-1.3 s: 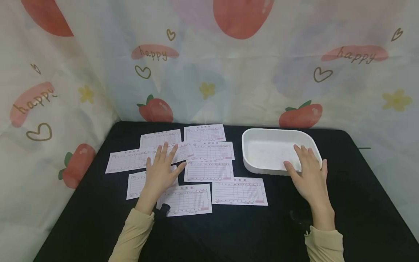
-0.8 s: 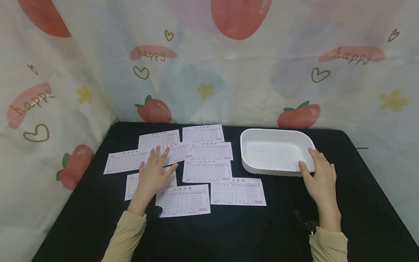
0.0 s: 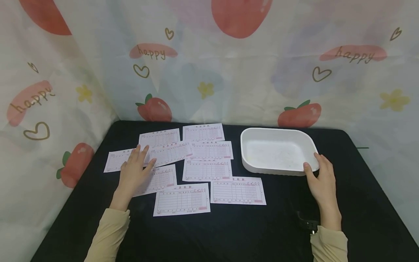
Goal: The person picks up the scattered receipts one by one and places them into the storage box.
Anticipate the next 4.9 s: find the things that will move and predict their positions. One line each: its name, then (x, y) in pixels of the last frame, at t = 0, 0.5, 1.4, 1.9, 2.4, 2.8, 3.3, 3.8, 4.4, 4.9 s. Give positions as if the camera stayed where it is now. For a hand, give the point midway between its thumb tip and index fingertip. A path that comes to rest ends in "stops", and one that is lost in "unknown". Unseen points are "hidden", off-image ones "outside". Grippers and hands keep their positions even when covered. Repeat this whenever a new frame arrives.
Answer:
white paper receipt with red print: (120, 160) (120, 160) (120, 160) (120, 160) (134, 159) (134, 159) (135, 158) (134, 159) (131, 160) (129, 158)
left hand: (159, 153) (149, 151) (132, 149) (124, 152) (124, 156) (125, 156) (124, 156) (122, 157) (108, 156) (104, 155)

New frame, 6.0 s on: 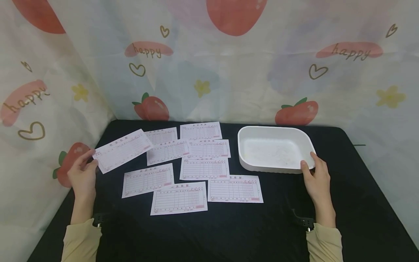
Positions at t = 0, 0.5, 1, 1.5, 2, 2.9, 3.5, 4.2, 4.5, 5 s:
white paper receipt with red print: (123, 151) (142, 149) (164, 146) (188, 144) (210, 142) (248, 146) (262, 145) (271, 146) (275, 151) (274, 151)
left hand: (103, 153) (123, 152) (145, 148) (171, 144) (193, 140) (231, 140) (247, 136) (261, 133) (266, 135) (267, 135)

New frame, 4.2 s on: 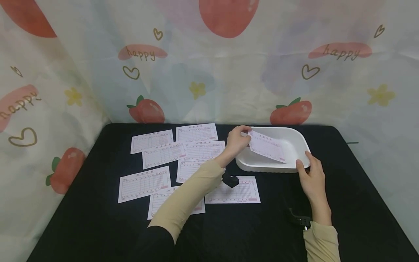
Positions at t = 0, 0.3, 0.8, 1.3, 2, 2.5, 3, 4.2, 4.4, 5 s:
left hand: (257, 133) (261, 135) (262, 135) (259, 137) (234, 144) (208, 144) (177, 142) (156, 151) stops

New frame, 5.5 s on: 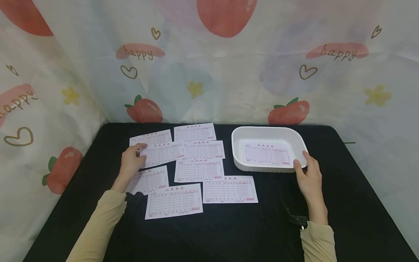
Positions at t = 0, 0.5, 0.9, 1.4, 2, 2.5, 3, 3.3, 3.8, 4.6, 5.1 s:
white paper receipt with red print: (162, 154) (159, 153) (159, 152) (161, 150) (170, 148) (188, 146) (206, 142) (218, 141) (239, 144) (263, 147) (269, 151)
left hand: (153, 150) (148, 148) (145, 147) (145, 147) (153, 147) (171, 144) (189, 141) (200, 139) (222, 138) (252, 134) (260, 139)

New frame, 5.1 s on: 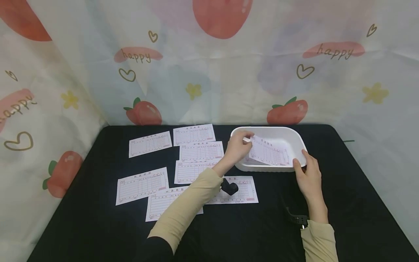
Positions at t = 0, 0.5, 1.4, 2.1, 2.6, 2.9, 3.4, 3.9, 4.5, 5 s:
left hand: (259, 138) (255, 139) (227, 145) (190, 140) (165, 136) (155, 133) (146, 137) (143, 142) (144, 143) (139, 144)

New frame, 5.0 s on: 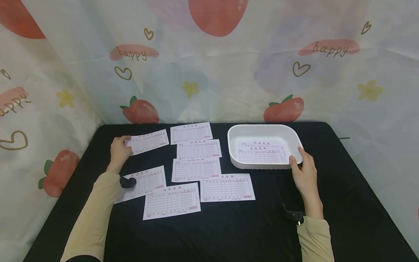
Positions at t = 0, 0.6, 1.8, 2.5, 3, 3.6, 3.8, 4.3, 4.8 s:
white paper receipt with red print: (147, 142) (146, 143) (144, 146) (176, 148) (199, 146) (220, 141) (229, 138) (248, 136) (259, 139)
left hand: (136, 142) (132, 142) (129, 150) (161, 151) (184, 148) (204, 142) (214, 138) (235, 132) (251, 131)

